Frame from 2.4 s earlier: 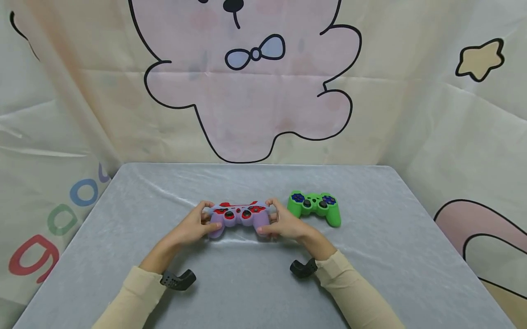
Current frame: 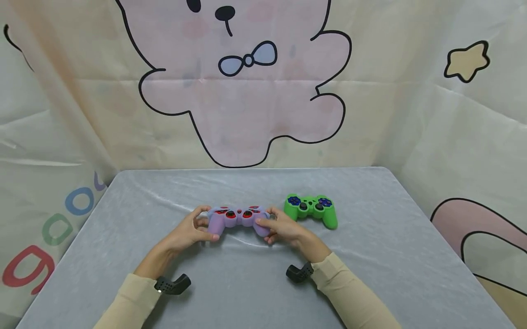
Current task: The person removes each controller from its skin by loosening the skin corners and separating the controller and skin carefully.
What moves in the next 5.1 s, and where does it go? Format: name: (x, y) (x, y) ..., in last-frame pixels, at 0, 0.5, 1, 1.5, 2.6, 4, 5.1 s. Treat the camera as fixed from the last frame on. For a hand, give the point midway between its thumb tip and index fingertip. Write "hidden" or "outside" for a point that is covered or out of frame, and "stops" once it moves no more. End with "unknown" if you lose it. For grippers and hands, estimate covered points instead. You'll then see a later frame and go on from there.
left hand: (218, 224) (218, 226) (219, 229) (219, 232) (223, 221) (232, 220) (237, 223)

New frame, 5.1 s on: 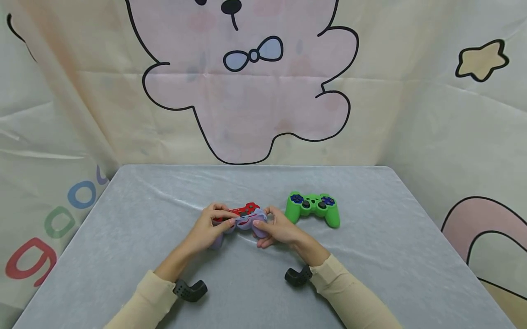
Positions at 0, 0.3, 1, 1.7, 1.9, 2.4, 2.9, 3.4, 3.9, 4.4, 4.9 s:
translucent light blue silicone controller skin: (241, 223) (237, 219) (237, 211) stops
left hand: (240, 221) (232, 216) (219, 214) (216, 222) stops
right hand: (260, 222) (262, 219) (265, 207) (261, 216) (261, 219) (262, 216) stops

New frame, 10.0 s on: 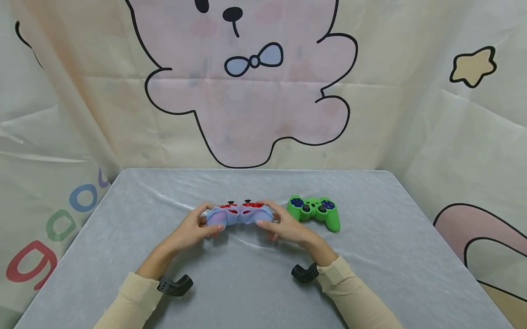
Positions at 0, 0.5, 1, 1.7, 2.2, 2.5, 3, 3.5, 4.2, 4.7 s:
left hand: (224, 220) (219, 217) (217, 223) (217, 223) (219, 223) (223, 225) (212, 207) stops

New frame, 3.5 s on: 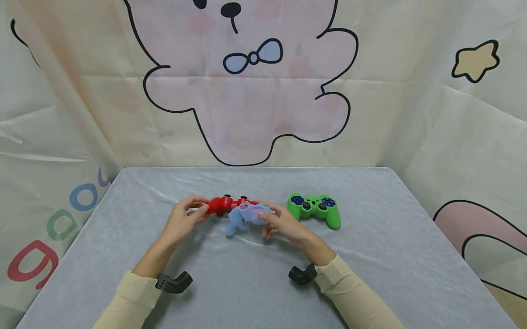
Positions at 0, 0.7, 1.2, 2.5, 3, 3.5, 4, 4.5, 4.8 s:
red game controller: (233, 204) (232, 204) (232, 205) (237, 216) (234, 211) stops
translucent light blue silicone controller skin: (246, 216) (248, 214) (248, 213) (261, 215) (261, 213) (261, 214) (261, 213) (257, 212) (254, 212)
left hand: (210, 205) (211, 207) (212, 206) (219, 222) (216, 222) (214, 224) (210, 207) (239, 214) (246, 227)
right hand: (258, 208) (265, 206) (266, 205) (275, 191) (277, 190) (276, 190) (275, 190) (273, 192) (271, 194)

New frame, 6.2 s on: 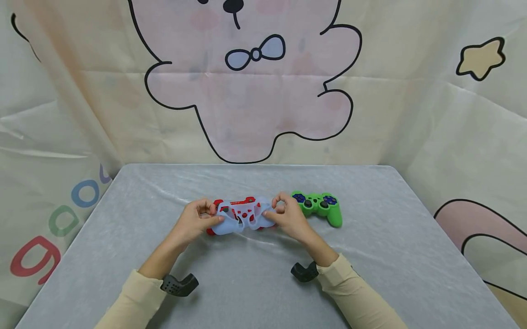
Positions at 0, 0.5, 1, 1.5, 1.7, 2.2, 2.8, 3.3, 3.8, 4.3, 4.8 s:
translucent light blue silicone controller skin: (244, 216) (242, 214) (242, 213) (241, 216) (241, 215) (241, 209) (239, 210) (238, 211) (231, 215) (221, 216) (207, 217)
left hand: (221, 219) (222, 211) (221, 207) (220, 212) (222, 211) (221, 203) (219, 205) (218, 208) (210, 212) (199, 213) (185, 215)
right hand: (271, 213) (270, 204) (270, 198) (268, 209) (267, 207) (269, 202) (265, 206) (264, 206) (256, 210) (247, 211) (234, 213)

